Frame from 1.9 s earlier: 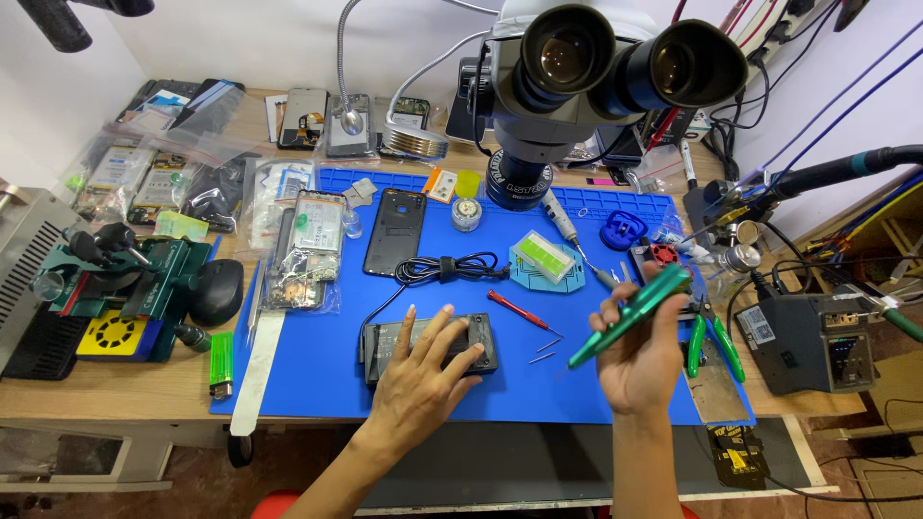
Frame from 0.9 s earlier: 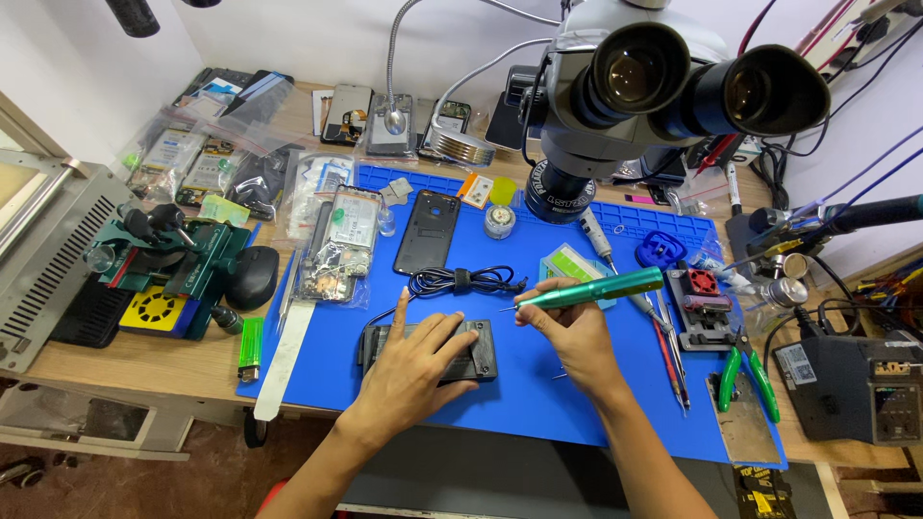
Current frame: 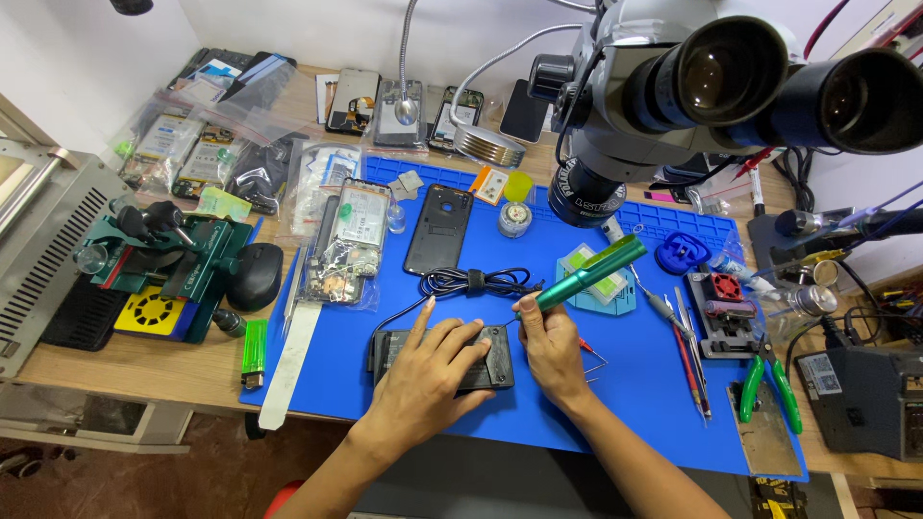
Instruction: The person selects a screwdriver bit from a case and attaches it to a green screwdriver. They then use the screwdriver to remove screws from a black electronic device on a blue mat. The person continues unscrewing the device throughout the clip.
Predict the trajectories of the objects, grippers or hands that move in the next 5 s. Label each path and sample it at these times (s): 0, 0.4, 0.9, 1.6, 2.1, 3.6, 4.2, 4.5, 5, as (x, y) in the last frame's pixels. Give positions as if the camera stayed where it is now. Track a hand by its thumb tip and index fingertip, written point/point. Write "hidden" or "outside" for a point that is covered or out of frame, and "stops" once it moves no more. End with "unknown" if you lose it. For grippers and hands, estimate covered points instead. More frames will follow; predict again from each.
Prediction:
green electric screwdriver: (588, 275) (602, 348) (583, 411) (546, 366) (551, 368) (553, 356) (534, 354) stops
black power adapter with cable: (441, 360) (441, 360) (438, 353) (424, 321) (427, 323) (419, 308) stops
left hand: (491, 394)/(488, 342) (489, 395)/(488, 342) (480, 386)/(485, 333) (470, 344)/(472, 299) (471, 340)/(475, 302) (459, 325)/(467, 289) (458, 321)/(467, 289) stops
right hand: (525, 300)/(514, 310) (522, 332)/(517, 325) (522, 364)/(521, 342) (494, 321)/(497, 304) (499, 320)/(508, 312) (500, 307)/(509, 304) (485, 307)/(495, 303) stops

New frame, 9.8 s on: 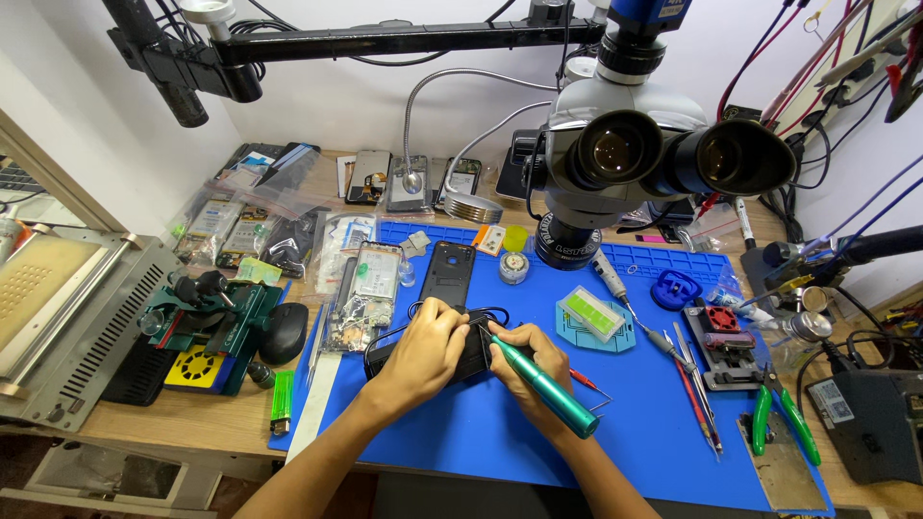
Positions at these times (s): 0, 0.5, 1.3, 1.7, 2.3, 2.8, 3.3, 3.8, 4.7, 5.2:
green electric screwdriver: (545, 385) (540, 386) (545, 381) (543, 370) (545, 361) (537, 352) (528, 379) (540, 381) (546, 341) (530, 374)

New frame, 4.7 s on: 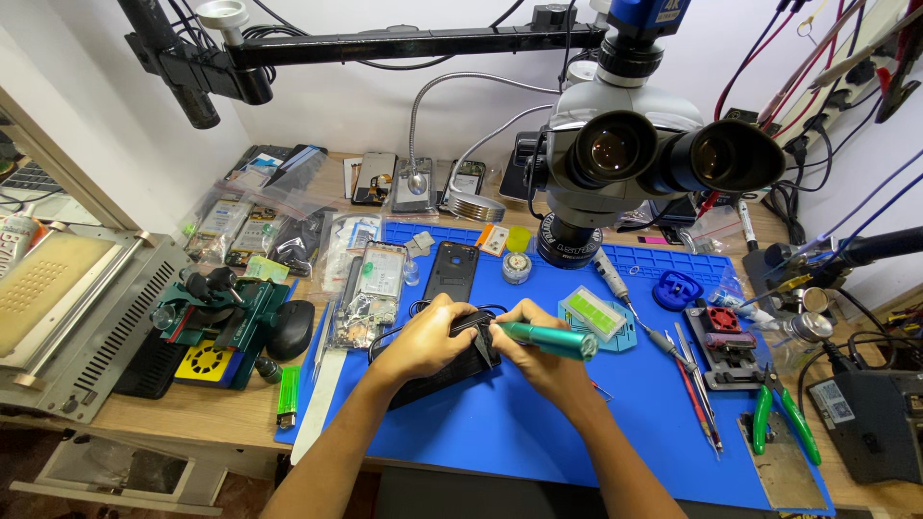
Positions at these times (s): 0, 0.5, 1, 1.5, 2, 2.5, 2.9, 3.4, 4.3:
green electric screwdriver: (547, 339) (531, 371) (540, 382) (547, 376) (544, 376) (532, 385) (528, 385) (535, 384) (544, 383)

